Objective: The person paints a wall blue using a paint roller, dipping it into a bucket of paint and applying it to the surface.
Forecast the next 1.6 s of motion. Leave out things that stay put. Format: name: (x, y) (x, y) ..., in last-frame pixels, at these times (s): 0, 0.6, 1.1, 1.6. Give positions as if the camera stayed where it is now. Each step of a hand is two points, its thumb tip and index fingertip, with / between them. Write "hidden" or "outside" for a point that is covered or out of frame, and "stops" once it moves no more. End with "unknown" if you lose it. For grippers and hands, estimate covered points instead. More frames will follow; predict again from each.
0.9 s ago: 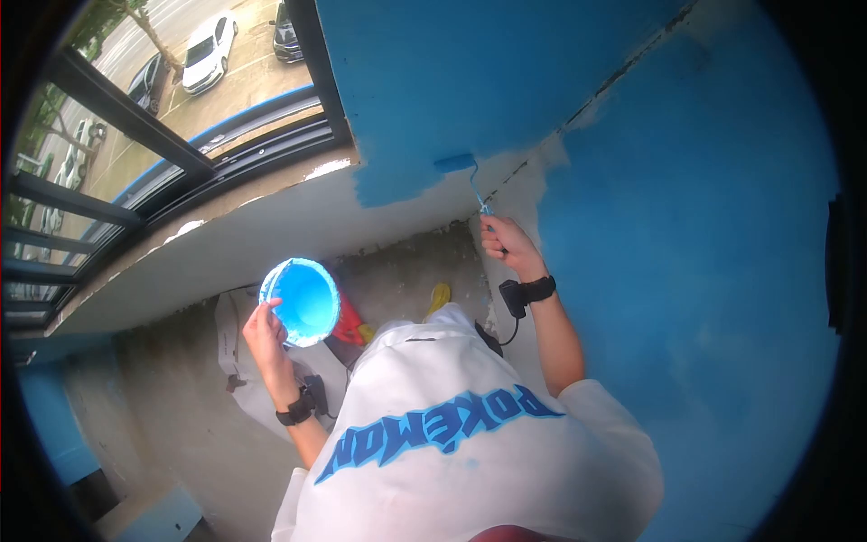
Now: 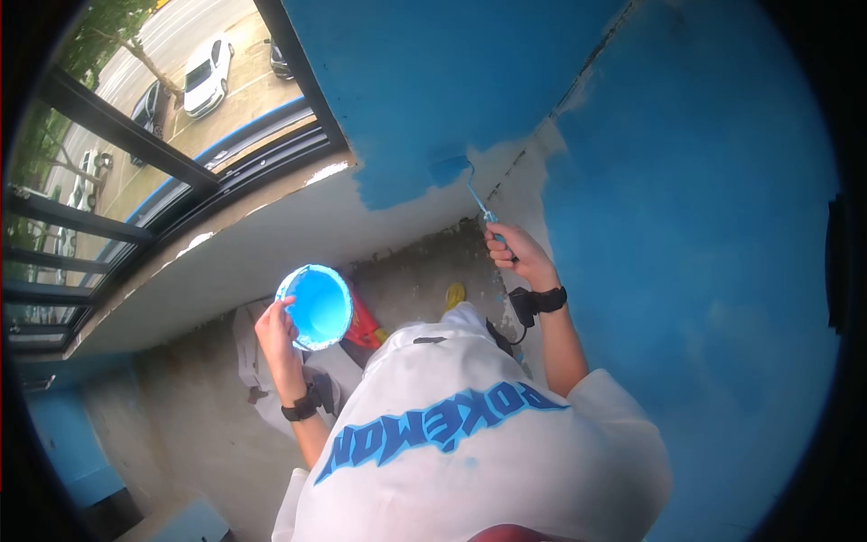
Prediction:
small blue paint roller: (478, 201) (457, 196) (456, 201) (521, 163)
right hand: (490, 224)/(494, 237) (459, 210)/(465, 220) (457, 212)/(462, 218) (530, 189)/(534, 203)

